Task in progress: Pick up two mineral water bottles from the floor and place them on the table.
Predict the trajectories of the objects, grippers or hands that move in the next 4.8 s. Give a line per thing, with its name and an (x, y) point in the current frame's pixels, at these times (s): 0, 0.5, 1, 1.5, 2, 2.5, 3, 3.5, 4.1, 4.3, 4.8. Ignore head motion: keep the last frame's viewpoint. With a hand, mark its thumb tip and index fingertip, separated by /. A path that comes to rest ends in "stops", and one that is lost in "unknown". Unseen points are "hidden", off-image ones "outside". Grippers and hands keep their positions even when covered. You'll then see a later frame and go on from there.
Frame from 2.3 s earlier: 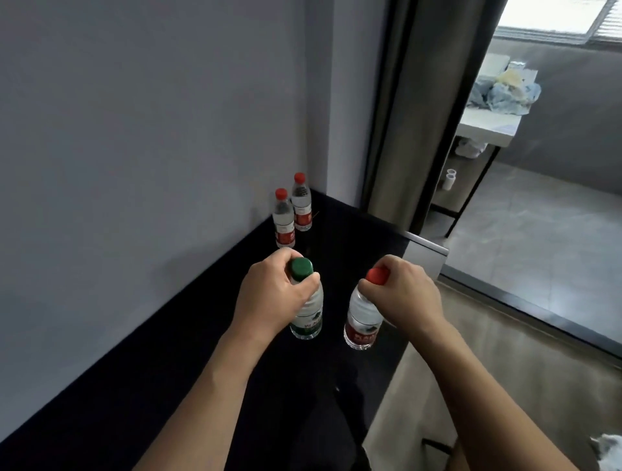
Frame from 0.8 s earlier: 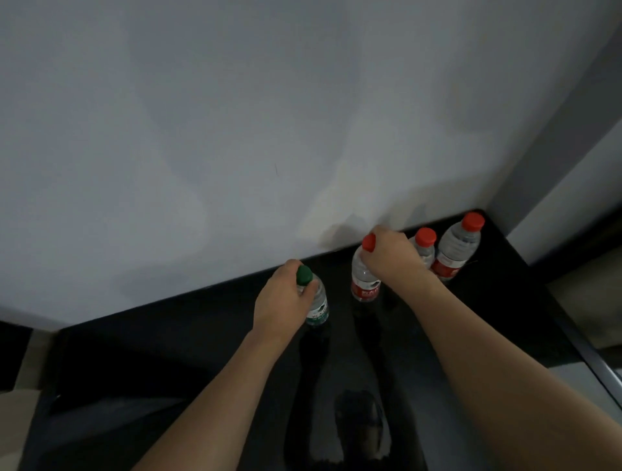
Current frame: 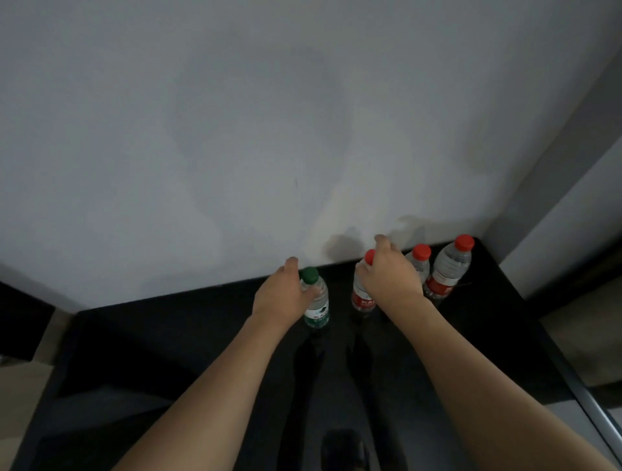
green-capped water bottle: (315, 299) (326, 285) (326, 285) hidden hidden hidden hidden hidden hidden hidden hidden
red-capped water bottle: (364, 286) (376, 281) (376, 281) hidden hidden hidden hidden hidden hidden hidden hidden
left hand: (317, 286)/(298, 263) (167, 323)/(147, 300) outside unknown
right hand: (363, 262)/(377, 239) (217, 306)/(217, 265) outside unknown

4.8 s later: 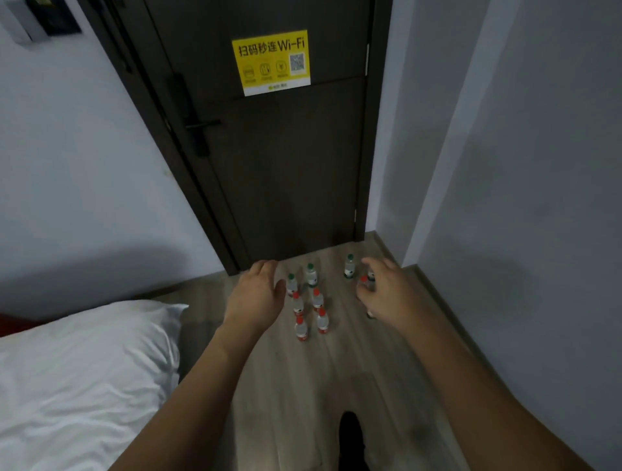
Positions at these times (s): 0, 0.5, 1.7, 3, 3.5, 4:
red-capped water bottle: (301, 327) (301, 327) (301, 258) (415, 198) (520, 256) outside
red-capped water bottle: (323, 320) (323, 320) (338, 266) (470, 250) (576, 341) outside
left hand: (284, 279)/(275, 259) (294, 262)/(290, 255) (302, 246)/(296, 242) (432, 171)/(419, 167) (564, 232)/(550, 222) outside
right hand: (358, 283)/(363, 255) (332, 256)/(335, 248) (332, 247)/(340, 247) (489, 211)/(502, 217) outside outside

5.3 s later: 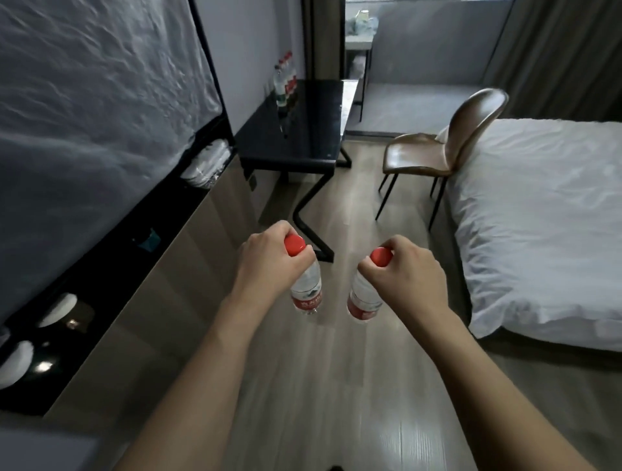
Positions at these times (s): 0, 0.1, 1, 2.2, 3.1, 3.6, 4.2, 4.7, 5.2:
red-capped water bottle: (304, 278) (320, 246) (390, 106) (387, 39) (346, 33) (331, 38) (320, 47) stops
red-capped water bottle: (367, 289) (378, 262) (418, 127) (401, 53) (358, 44) (336, 43) (319, 49) (318, 50) (321, 35)
left hand: (309, 247)/(295, 247) (322, 219)/(309, 221) (384, 96)/(375, 101) (379, 42)/(376, 43) (341, 36)/(338, 37) (328, 44)/(325, 44) (318, 53)/(315, 52) (318, 55)/(314, 54) (304, 47)/(298, 47)
right hand: (367, 258)/(379, 257) (378, 233)/(389, 234) (416, 110)/(421, 112) (397, 49)/(401, 51) (355, 39)/(358, 41) (332, 43)/(333, 44) (313, 50)/(315, 51) (313, 51)/(315, 51) (307, 36)/(304, 31)

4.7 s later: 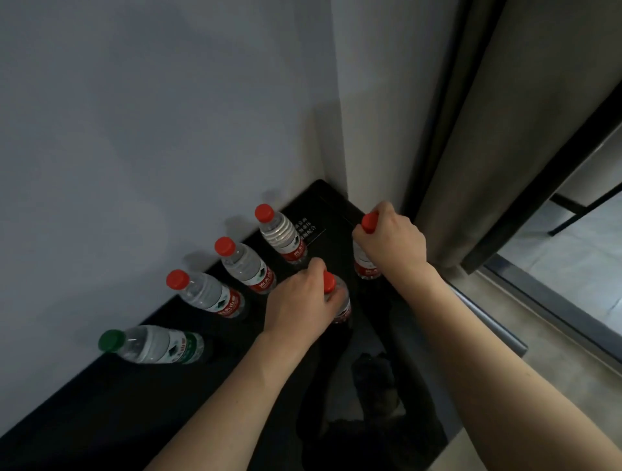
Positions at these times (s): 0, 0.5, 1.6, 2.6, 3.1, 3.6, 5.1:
red-capped water bottle: (337, 299) (316, 328) hidden hidden hidden hidden hidden
left hand: (344, 286)/(325, 278) (219, 320)/(204, 297) unknown
right hand: (359, 224)/(377, 216) (274, 251)/(282, 208) unknown

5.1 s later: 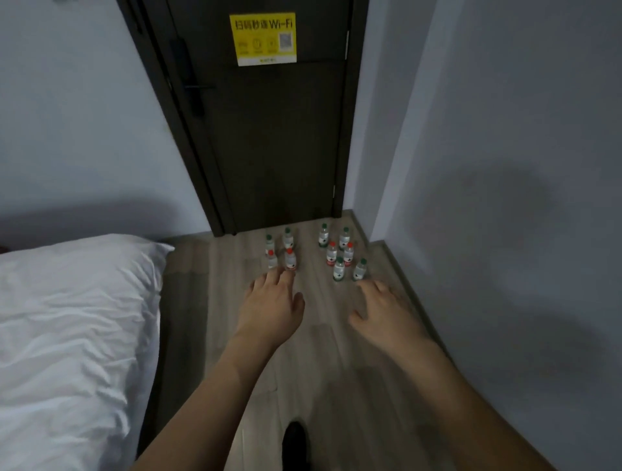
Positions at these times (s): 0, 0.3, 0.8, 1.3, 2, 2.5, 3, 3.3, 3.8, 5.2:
green-capped water bottle: (339, 270) (339, 270) (339, 270) (341, 267) (344, 264) (357, 224) (377, 155) (389, 150) (423, 172) outside
green-capped water bottle: (360, 270) (360, 270) (360, 270) (360, 270) (358, 270) (376, 235) (407, 174) (415, 174) (447, 207) outside
left hand: (300, 290)/(292, 268) (318, 229)/(312, 215) (342, 184)/(339, 176) (346, 242)/(348, 235) (341, 260)/(344, 259) (357, 214)/(360, 210) (387, 134)/(386, 129) (400, 127)/(401, 122) (439, 151)/(443, 147) outside
right hand: (350, 309)/(356, 281) (359, 240)/(364, 222) (376, 192)/(379, 188) (363, 242)/(365, 238) (359, 263)/(363, 262) (377, 223)/(381, 223) (412, 153)/(415, 152) (421, 150)/(426, 149) (457, 182)/(466, 182) outside

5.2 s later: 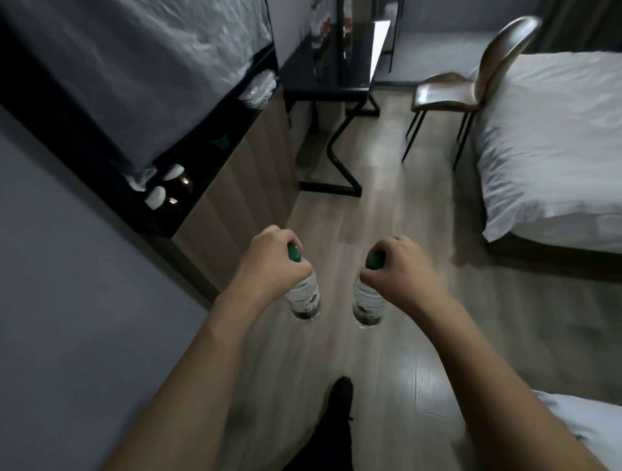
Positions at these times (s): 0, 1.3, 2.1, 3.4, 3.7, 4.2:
green-capped water bottle: (302, 287) (434, 73) (447, 20) outside outside outside
green-capped water bottle: (370, 293) (469, 85) (475, 33) outside outside outside
left hand: (305, 260)/(302, 252) (437, 59)/(436, 57) (450, 11)/(450, 10) outside outside outside
right hand: (364, 269)/(371, 261) (470, 71)/(474, 69) (479, 20)/(482, 19) outside outside outside

